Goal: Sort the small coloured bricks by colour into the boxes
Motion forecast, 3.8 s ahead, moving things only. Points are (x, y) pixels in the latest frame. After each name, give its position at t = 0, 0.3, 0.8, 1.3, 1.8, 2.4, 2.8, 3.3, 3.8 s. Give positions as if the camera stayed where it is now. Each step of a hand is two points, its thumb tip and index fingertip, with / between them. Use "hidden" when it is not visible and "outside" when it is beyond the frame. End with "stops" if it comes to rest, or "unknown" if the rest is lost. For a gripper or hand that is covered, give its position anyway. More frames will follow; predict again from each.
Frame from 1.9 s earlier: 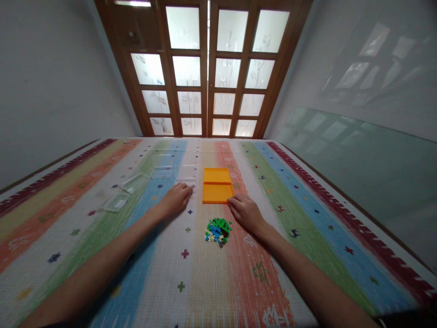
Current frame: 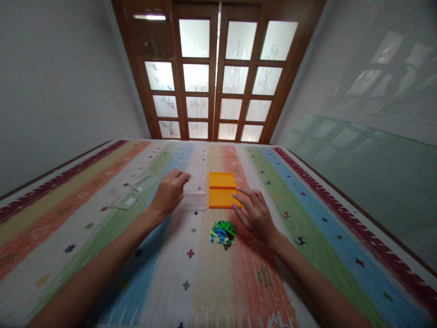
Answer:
flat clear hinged box: (189, 170) (227, 195) (255, 198) stops
deep clear hinged box: (140, 180) (140, 180) (140, 180) (142, 179) (167, 165) (241, 197) (287, 205) (283, 204) (284, 202)
left hand: (183, 181)/(190, 181) (219, 221)/(224, 221) (169, 175)/(171, 171) (151, 187)/(152, 186) (167, 179)/(173, 176) (231, 230)/(243, 227) (218, 208)/(218, 210) (213, 207)/(213, 213) (213, 206)/(213, 212)
right hand: (235, 206)/(230, 198) (228, 222)/(222, 217) (261, 209)/(262, 214) (257, 212)/(257, 216) (249, 214)/(244, 206) (247, 220)/(245, 223) (292, 220)/(289, 223) (285, 221)/(284, 224) (259, 214)/(254, 208)

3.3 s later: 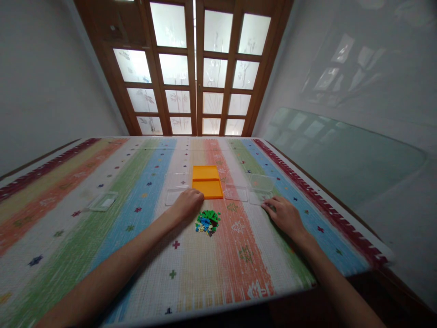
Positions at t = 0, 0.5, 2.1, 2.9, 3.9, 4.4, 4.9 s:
clear hinged box with white label: (99, 199) (99, 199) (99, 199) (103, 197) (176, 183) (182, 194) (181, 194)
right hand: (264, 205)/(263, 207) (241, 201)/(236, 196) (238, 196)/(233, 195) (253, 190)/(247, 188) (209, 212)/(203, 214) (210, 232)/(207, 233) (212, 232)/(209, 235)

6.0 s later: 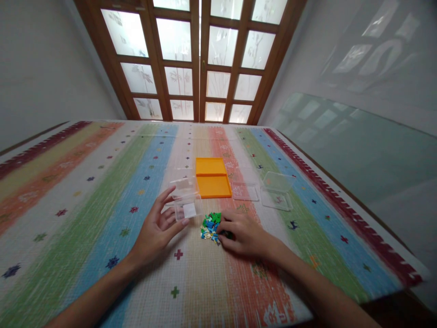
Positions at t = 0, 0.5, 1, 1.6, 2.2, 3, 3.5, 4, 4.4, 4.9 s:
clear hinged box with white label: (186, 200) (185, 201) (186, 201) (189, 201) (189, 202) (190, 201) (190, 201) (195, 208) (201, 214) (195, 207)
left hand: (187, 220)/(174, 188) (187, 219)/(174, 188) (188, 221)/(175, 189) (189, 221)/(177, 190) (190, 221)/(178, 190) (190, 221)/(178, 190) (190, 221)/(178, 191) (196, 228)/(187, 196) (199, 236)/(193, 201) (195, 227)/(187, 196)
right hand: (220, 236)/(218, 238) (219, 233)/(218, 237) (220, 234)/(219, 237) (217, 236)/(215, 238) (218, 235)/(214, 241) (220, 234)/(215, 240) (221, 232)/(217, 238) (210, 217)/(207, 221) (210, 220)/(200, 220) (218, 236)/(214, 239)

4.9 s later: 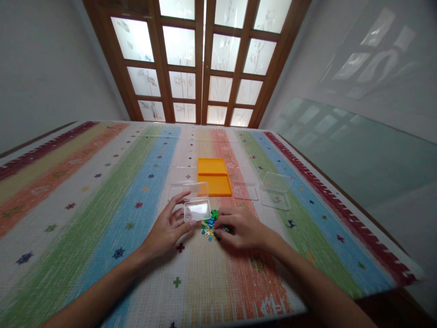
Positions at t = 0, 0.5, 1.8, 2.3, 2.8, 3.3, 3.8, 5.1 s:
clear hinged box with white label: (197, 202) (195, 199) (205, 209) (196, 200) (196, 200) (195, 200) (196, 200) (199, 206)
left hand: (197, 222)/(190, 193) (195, 218)/(187, 191) (203, 229)/(198, 198) (196, 217)/(188, 191) (196, 218)/(188, 191) (196, 218)/(188, 191) (196, 219)/(189, 192) (199, 224)/(193, 194)
right hand: (219, 231)/(215, 234) (222, 241)/(221, 245) (215, 215)/(212, 217) (216, 243)/(215, 241) (217, 240)/(216, 239) (217, 237)/(216, 239) (219, 239)/(217, 240) (204, 216)/(203, 211)

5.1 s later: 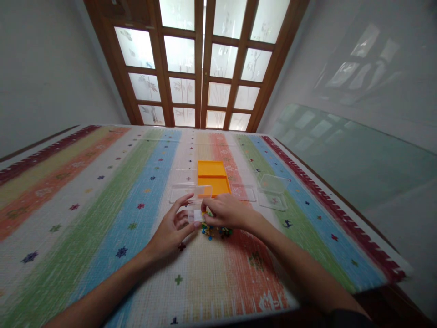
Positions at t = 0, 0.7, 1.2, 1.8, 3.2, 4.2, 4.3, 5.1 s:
small yellow brick: (203, 214) (199, 208) (198, 207) (199, 208) hidden hidden hidden hidden
right hand: (204, 216)/(203, 211) (218, 226)/(216, 229) (218, 233)/(213, 237) (216, 233)/(211, 235) (208, 213)/(205, 212) (210, 215)/(208, 215) (215, 225)/(214, 224) (216, 237)/(209, 239)

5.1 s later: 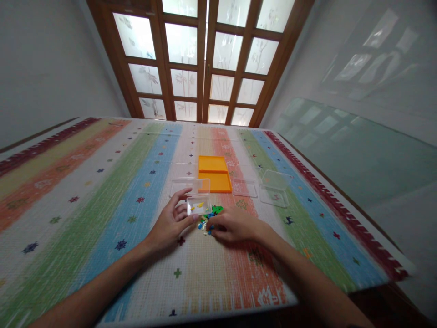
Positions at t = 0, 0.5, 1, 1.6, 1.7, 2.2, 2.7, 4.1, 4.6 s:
right hand: (216, 232)/(209, 234) (218, 230)/(214, 231) (218, 230)/(212, 235) (215, 231)/(209, 235) (215, 231)/(210, 235) (215, 230)/(209, 235) (213, 221)/(210, 221) (214, 224)/(215, 225) (215, 221)/(216, 221)

